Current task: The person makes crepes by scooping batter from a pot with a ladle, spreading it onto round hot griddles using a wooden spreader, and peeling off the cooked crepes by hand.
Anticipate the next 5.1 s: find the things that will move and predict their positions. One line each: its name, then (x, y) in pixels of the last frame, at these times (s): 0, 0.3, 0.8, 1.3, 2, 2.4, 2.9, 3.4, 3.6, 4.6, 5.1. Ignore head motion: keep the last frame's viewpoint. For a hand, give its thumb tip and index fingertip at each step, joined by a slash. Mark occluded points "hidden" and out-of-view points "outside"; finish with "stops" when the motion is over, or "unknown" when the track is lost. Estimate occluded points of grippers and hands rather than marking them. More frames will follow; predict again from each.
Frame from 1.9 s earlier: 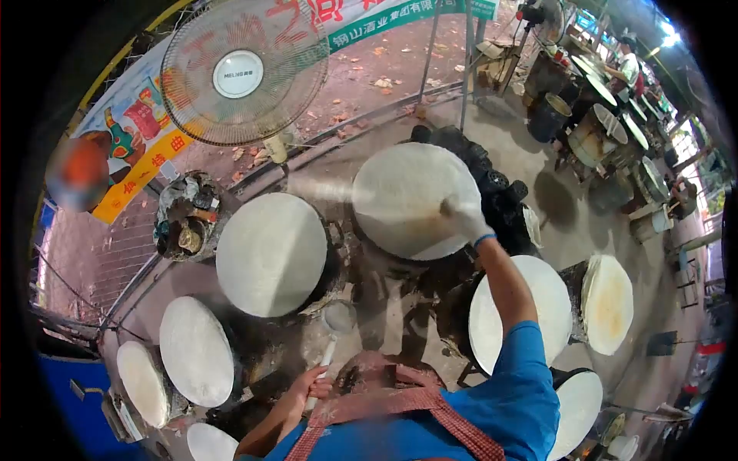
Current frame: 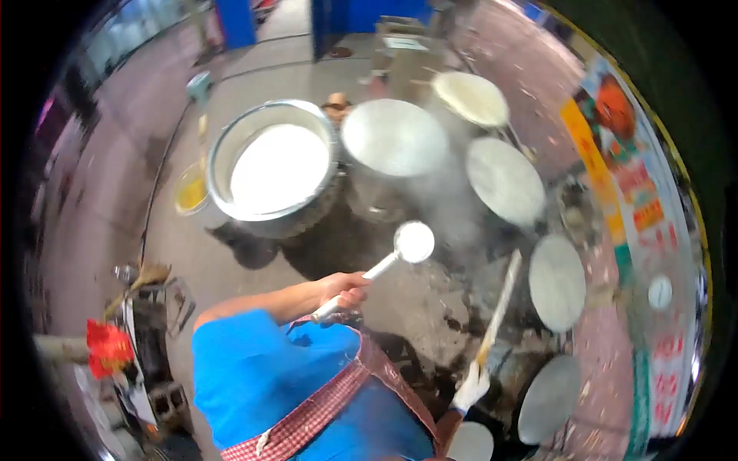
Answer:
metal ladle with white handle: (386, 263) (258, 175) (252, 195) (208, 96) (294, 69) (477, 276) (581, 390) (600, 391) (598, 374) (565, 333) (564, 321)
long wooden spreader: (498, 317) (320, 160) (275, 176) (269, 120) (350, 134) (452, 347) (549, 440) (554, 425) (563, 413) (573, 402) (567, 417)
left hand: (368, 281)/(366, 282) (248, 198)/(255, 191) (253, 203)/(252, 208) (208, 104)/(205, 109) (270, 98)/(280, 90) (468, 269)/(471, 280) (572, 391)/(576, 386) (585, 383)/(597, 384) (585, 368)/(600, 368) (548, 324)/(561, 323) (546, 322)/(558, 314)
right hand: (476, 363)/(471, 366) (343, 177)/(354, 175) (295, 176)/(308, 178) (288, 151)/(298, 147) (361, 188)/(363, 195) (435, 386)/(436, 387) (514, 451)/(519, 457) (528, 425)/(525, 428) (541, 414)/(539, 415) (548, 418)/(545, 416) (550, 436)/(546, 434)

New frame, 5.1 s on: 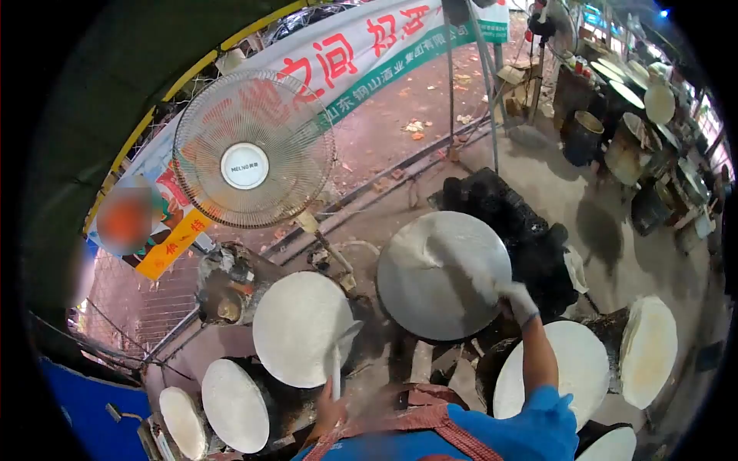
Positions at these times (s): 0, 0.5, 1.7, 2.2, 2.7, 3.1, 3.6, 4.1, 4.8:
metal ladle with white handle: (337, 360) (329, 374) (304, 390) (288, 407) (285, 414) (304, 408) (311, 397) (302, 396) (352, 335)
long wooden spreader: (464, 267) (437, 249) (484, 345) (416, 370) (461, 362) (478, 332) (497, 251) (458, 306) (476, 311)
left hand: (346, 399)/(331, 374) (344, 409)/(326, 388) (315, 427)/(302, 406) (295, 441)/(284, 416) (295, 446)/(285, 424) (310, 437)/(304, 415) (317, 426)/(310, 406) (307, 419)/(305, 407) (354, 352)/(342, 361)
right hand: (498, 290)/(494, 294) (479, 274)/(475, 271) (535, 376)/(535, 377) (416, 399)/(423, 391) (459, 391)/(464, 385) (474, 369)/(473, 361) (501, 287)/(501, 290) (454, 350)/(457, 343) (488, 348)/(492, 342)

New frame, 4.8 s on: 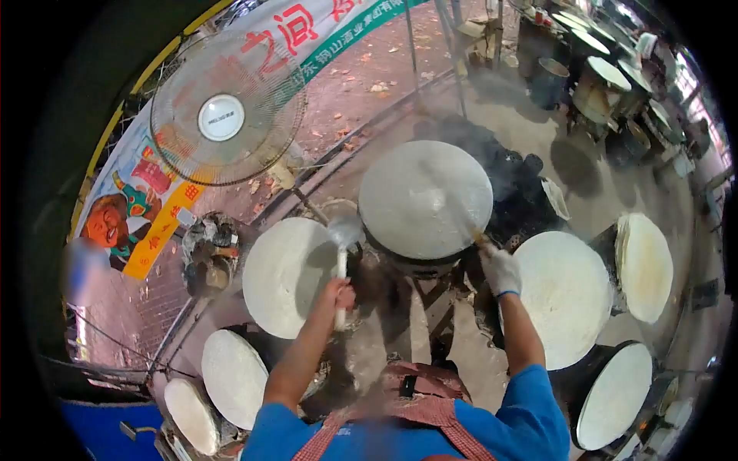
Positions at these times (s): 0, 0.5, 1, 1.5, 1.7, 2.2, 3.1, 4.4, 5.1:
metal ladle with white handle: (343, 260) (372, 257) (335, 352) (305, 410) (265, 376) (262, 351) (273, 429) (455, 442) (412, 435)
long wooden spreader: (464, 219) (426, 244) (478, 270) (384, 288) (335, 317) (308, 320) (284, 342) (549, 412) (520, 323)
left hand: (347, 279)/(336, 291) (379, 276)/(379, 281) (339, 372)/(343, 368) (311, 415)/(317, 422) (276, 377)/(280, 391) (269, 349)/(270, 352) (282, 445)/(282, 439) (443, 453)/(454, 450) (405, 447)/(407, 449)
right hand: (483, 254)/(485, 249) (454, 303)/(457, 295) (491, 287)/(497, 275) (432, 330)/(429, 315) (381, 349)/(379, 335) (346, 345)/(349, 335) (317, 360)/(317, 349) (550, 453)/(563, 444) (591, 329)/(590, 319)

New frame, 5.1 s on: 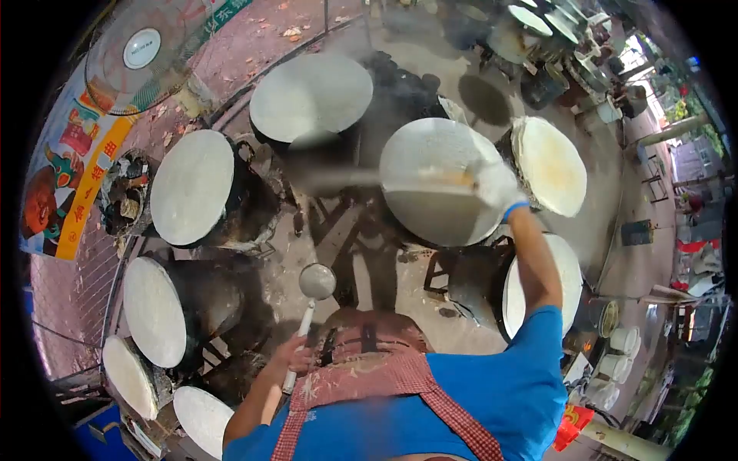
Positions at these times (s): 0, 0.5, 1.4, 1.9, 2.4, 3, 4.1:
metal ladle with white handle: (307, 319) (351, 296) (348, 323) outside outside hidden (416, 260)
long wooden spreader: (398, 180) (627, 118) (523, 116) outside outside outside (503, 274)
thin round crepe: (442, 179) (552, 106) (551, 166) stops
left hand: (303, 335)/(305, 337) (342, 315)/(342, 337) (357, 337)/(366, 344) outside outside unknown
right hand: (479, 184)/(477, 175) (610, 136)/(608, 142) (526, 176)/(528, 166) (295, 449)/(284, 439) outside/(325, 454) outside (522, 323)/(522, 314)

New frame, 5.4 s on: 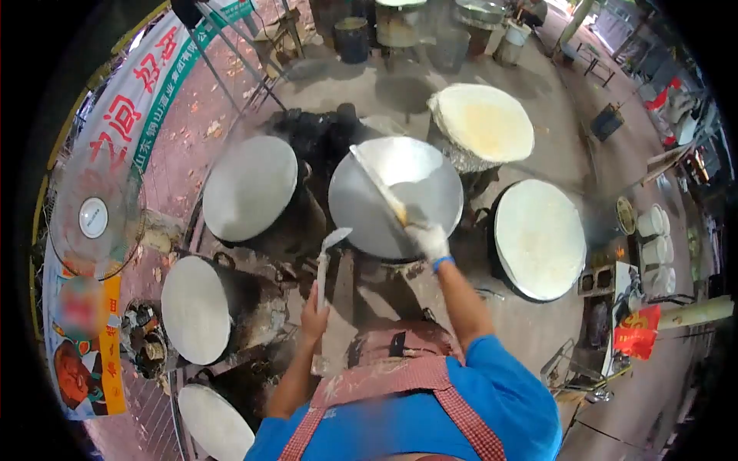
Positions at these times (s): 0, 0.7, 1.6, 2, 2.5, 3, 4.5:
metal ladle with white handle: (322, 267) (322, 284) (326, 324) (325, 336) (325, 347) (326, 365) (317, 376)
long wooden spreader: (382, 189) (404, 191) (411, 147) (397, 158) (376, 174) (376, 205) (442, 255)
left hand: (326, 307)/(316, 282) (344, 322)/(328, 304) (357, 349)/(333, 339) (358, 358)/(331, 351) (359, 365)/(332, 361) (356, 382)/(330, 377) (321, 402)/(328, 397)
right hand: (411, 231)/(414, 227) (454, 217)/(448, 217) (451, 165)/(452, 171) (450, 174)/(448, 177) (430, 172)/(426, 175) (439, 186)/(434, 188) (459, 289)/(460, 280)

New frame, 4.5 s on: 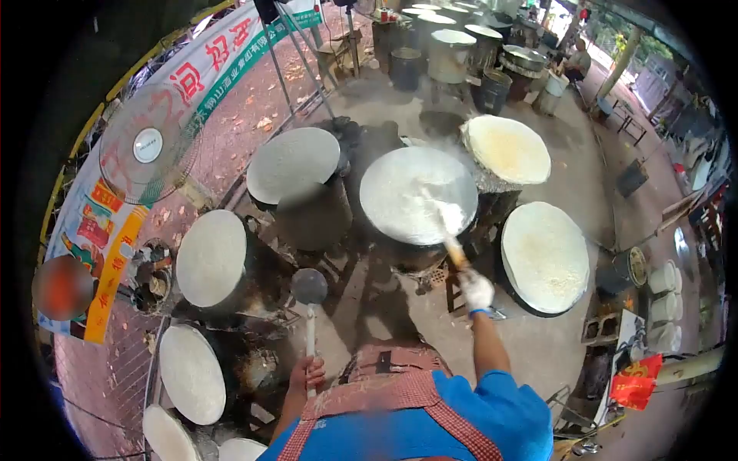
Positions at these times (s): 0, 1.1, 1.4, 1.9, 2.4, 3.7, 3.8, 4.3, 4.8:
metal ladle with white handle: (310, 326) (346, 317) (317, 312) (326, 283) (401, 215) (373, 294) (365, 291) (379, 288) (378, 291)
long wooden spreader: (450, 240) (445, 210) (442, 222) (448, 205) (449, 243) (529, 216) (569, 189) (533, 92) (584, 131)
thin round crepe: (545, 257) (545, 257) (545, 257) (545, 257) (545, 257) (546, 256) (556, 241) (587, 163) (515, 132)
left hand: (305, 353)/(313, 350) (345, 339)/(343, 350) (321, 330)/(319, 333) (325, 299)/(320, 307) (410, 224)/(403, 224) (363, 305)/(377, 302) (356, 302)/(369, 299) (373, 300)/(383, 295) (373, 308)/(387, 302)
right hand: (460, 272)/(463, 267) (454, 232)/(454, 229) (448, 256)/(447, 254) (475, 236)/(475, 233) (458, 275)/(463, 271) (556, 257)/(560, 257) (593, 242)/(595, 240) (584, 110)/(587, 111) (558, 147)/(558, 151)

